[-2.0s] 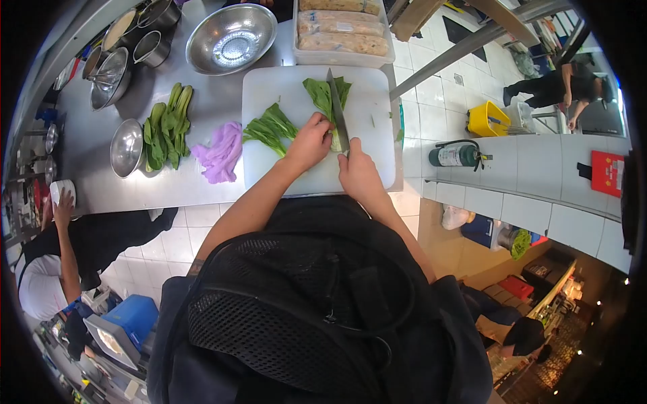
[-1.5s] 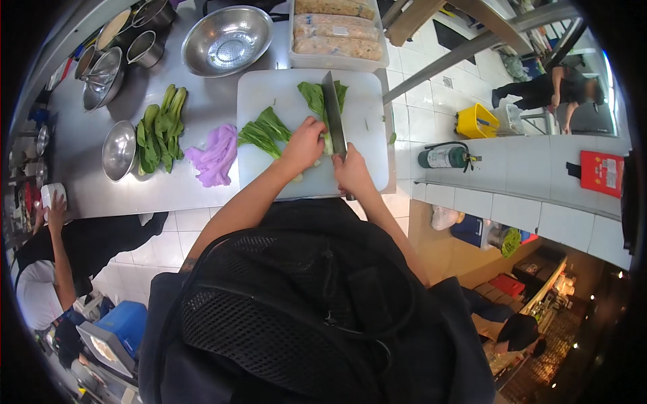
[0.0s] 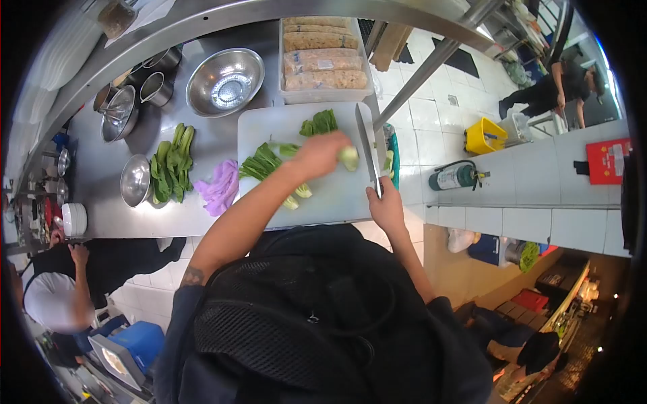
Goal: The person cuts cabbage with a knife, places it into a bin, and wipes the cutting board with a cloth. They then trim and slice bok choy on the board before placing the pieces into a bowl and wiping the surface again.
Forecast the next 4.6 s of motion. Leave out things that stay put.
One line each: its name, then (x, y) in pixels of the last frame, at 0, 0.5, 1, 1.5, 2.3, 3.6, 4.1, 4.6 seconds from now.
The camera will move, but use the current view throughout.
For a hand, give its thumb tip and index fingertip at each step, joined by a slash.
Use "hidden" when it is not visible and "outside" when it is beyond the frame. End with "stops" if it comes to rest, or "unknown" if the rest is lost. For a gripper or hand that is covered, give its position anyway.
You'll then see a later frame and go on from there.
steel cleaver knife: (368, 149) (348, 144) (338, 144) stops
large bok choy, split into a bunch: (326, 136) (272, 126) (288, 159) (295, 140) (265, 160) (244, 155) (200, 148) (223, 165)
bok choy half: (275, 164) (275, 164) (275, 164) (275, 164) (275, 164) (275, 164) (275, 164) (297, 141)
left hand: (335, 152)/(347, 142) (268, 103)/(263, 76) (251, 131)/(264, 96) (303, 126)/(309, 102) (286, 145)/(294, 124) (227, 114)/(228, 113) (173, 122)/(180, 119) (196, 135)/(201, 131)
right hand: (370, 186)/(377, 181) (344, 185)/(352, 169) (343, 139)/(338, 131) (310, 140)/(308, 109) (394, 134)/(393, 120) (315, 159)/(315, 146) (320, 156)/(319, 149) (315, 161)/(314, 148)

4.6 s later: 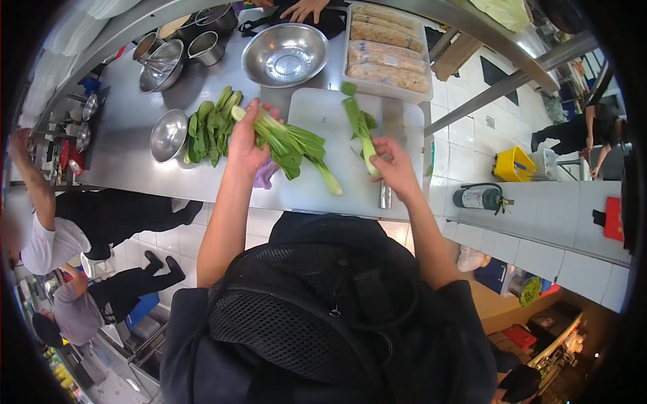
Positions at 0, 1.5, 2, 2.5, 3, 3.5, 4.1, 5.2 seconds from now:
steel cleaver knife: (392, 136) (392, 136) (392, 136) (392, 136) (393, 148) (372, 166) (360, 164) hidden
large bok choy, split into a bunch: (275, 136) (333, 148) (335, 150) (313, 156) (327, 151) (322, 155) (318, 157) (342, 159)
bok choy half: (361, 129) (378, 141) (357, 146) hidden hidden hidden hidden hidden
left hand: (254, 99)/(258, 97) (335, 124)/(341, 101) (355, 140)/(353, 116) (312, 129)/(315, 107) (338, 155)/(338, 138) (343, 157)/(339, 142) (344, 156)/(339, 143) (351, 140)/(349, 123)
right hand: (371, 153)/(371, 140) (377, 127)/(391, 108) (353, 121)/(369, 110) (359, 134)/(363, 119) (379, 189)/(391, 166) (378, 212)/(384, 194) (370, 215)/(376, 193) (357, 141)/(362, 130)

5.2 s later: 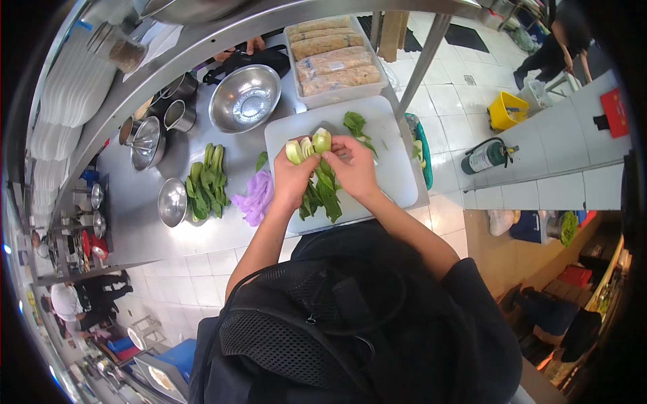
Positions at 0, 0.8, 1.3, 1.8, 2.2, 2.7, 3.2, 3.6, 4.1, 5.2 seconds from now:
steel cleaver knife: hidden (320, 131) (320, 131) (320, 131) (320, 131) (320, 131) (327, 167) (323, 170) (339, 159) (318, 181)
large bok choy, split into a bunch: (315, 174) (317, 176) (318, 171) (314, 172) (293, 191) (293, 192) (293, 196) (294, 195) (266, 201) (173, 207)
left hand: (318, 154)/(312, 140) (320, 156)/(311, 137) (325, 156)/(314, 131) (319, 159)/(316, 133) (309, 174)/(315, 163) (306, 180)/(307, 170) (305, 181)/(306, 172) (305, 181)/(305, 171) (261, 181)/(276, 154) (252, 160)/(251, 150)
right hand: (322, 153)/(324, 141) (321, 153)/(325, 138) (325, 151)/(323, 137) (333, 155)/(329, 135) (359, 152)/(349, 144) (411, 140)/(411, 129) (357, 195)/(359, 181) (356, 195)/(357, 186) (366, 185)/(369, 173) (356, 208)/(356, 203)

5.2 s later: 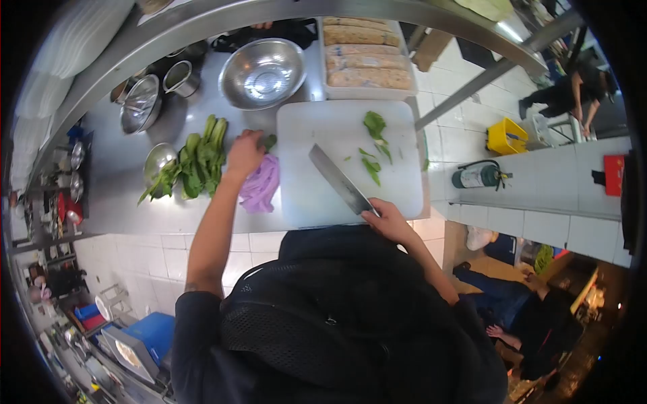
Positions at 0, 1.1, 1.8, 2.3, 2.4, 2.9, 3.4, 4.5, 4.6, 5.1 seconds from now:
steel cleaver knife: (342, 184) (375, 151) (436, 178) (439, 178) (442, 177) (401, 178) (369, 167) (401, 146) (409, 155) (422, 181)
slender bok choy: hidden (212, 134) (224, 120) (357, 159) (359, 158) (347, 159) (348, 156) (352, 155) (352, 150) (149, 143)
left hand: (259, 142)/(260, 131) (215, 136)/(213, 124) (231, 118)/(221, 99) (350, 146)/(345, 121) (355, 148)/(347, 121) (349, 184)/(353, 174) (352, 176)/(355, 163) (351, 171)/(365, 156) (358, 174)/(370, 165) (149, 151)/(145, 133)
right hand: (364, 212)/(363, 206) (373, 183)/(374, 177) (430, 206)/(433, 187) (434, 204)/(439, 186) (428, 208)/(435, 190) (398, 216)/(404, 194) (378, 200)/(381, 178) (401, 183)/(408, 174) (411, 184)/(418, 175) (431, 214)/(431, 211)

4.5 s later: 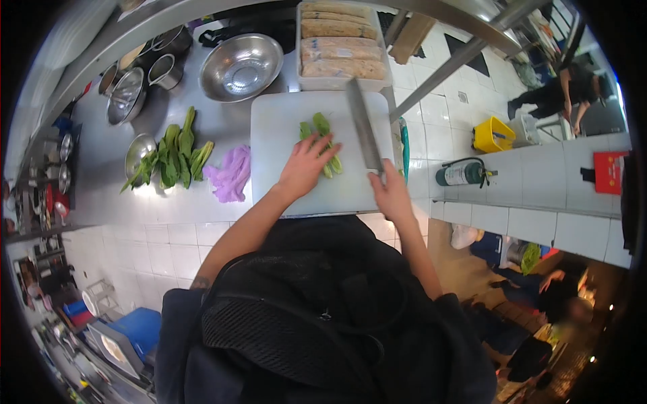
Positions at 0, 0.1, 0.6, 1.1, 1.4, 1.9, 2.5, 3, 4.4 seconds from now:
steel cleaver knife: (366, 131) (376, 141) (394, 170) (375, 165) (376, 164) (353, 143) (353, 143) (353, 143) (331, 164)
slender bok choy: (321, 143) (323, 139) (129, 132) hidden hidden hidden hidden hidden hidden
small bok choy: (201, 159) (201, 159) (201, 159) (202, 151) (264, 138) (354, 161) (306, 193) (334, 176) hidden
leafy bok choy: hidden hidden (186, 136) (186, 136) (186, 136) (186, 136) (186, 136) (186, 136) (211, 124)
left hand: (320, 159)/(334, 145) (328, 164)/(341, 155) (129, 139)/(126, 122) (207, 148)/(203, 136) (255, 126)/(260, 111) (342, 162)/(351, 148) (319, 171)/(323, 181) (316, 166)/(323, 154) (203, 112)/(209, 104)
right hand: (370, 172)/(379, 163) (382, 173)/(390, 164) (405, 205)/(405, 203) (383, 198)/(388, 189) (380, 199)/(387, 185) (372, 169)/(378, 152) (370, 157)/(361, 148) (411, 157)/(416, 146) (364, 204)/(367, 188)

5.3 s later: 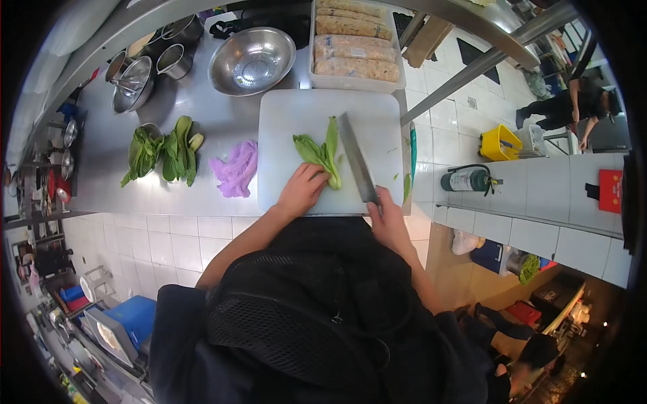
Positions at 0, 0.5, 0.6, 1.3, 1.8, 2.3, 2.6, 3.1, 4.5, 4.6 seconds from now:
steel cleaver knife: (359, 162) (325, 163) (323, 162) (354, 148) (354, 183) (414, 180) (411, 175) (376, 174) (353, 143) (353, 143)
leafy bok choy: (322, 155) (319, 152) (319, 152) (323, 151) (311, 148) (204, 130) (117, 146) hidden hidden hidden
small bok choy: (192, 146) (192, 146) (192, 146) (192, 146) (192, 146) (192, 146) (192, 146) (205, 129) (331, 156) (328, 154)
left hand: (321, 182)/(329, 173) (322, 180)/(327, 171) (321, 182)/(327, 172) (325, 180)/(335, 170) (312, 179)/(326, 171) (204, 138)/(195, 123) (127, 131)/(119, 122) (210, 127)/(207, 119) (333, 172)/(332, 169) (334, 169)/(334, 165)
right hand: (370, 202)/(374, 186) (350, 200)/(353, 184) (349, 200)/(352, 184) (358, 189)/(364, 180) (366, 217)/(370, 209) (411, 202)/(417, 195) (404, 199)/(409, 194) (381, 208)/(387, 194) (339, 175)/(344, 165) (338, 174)/(343, 164)

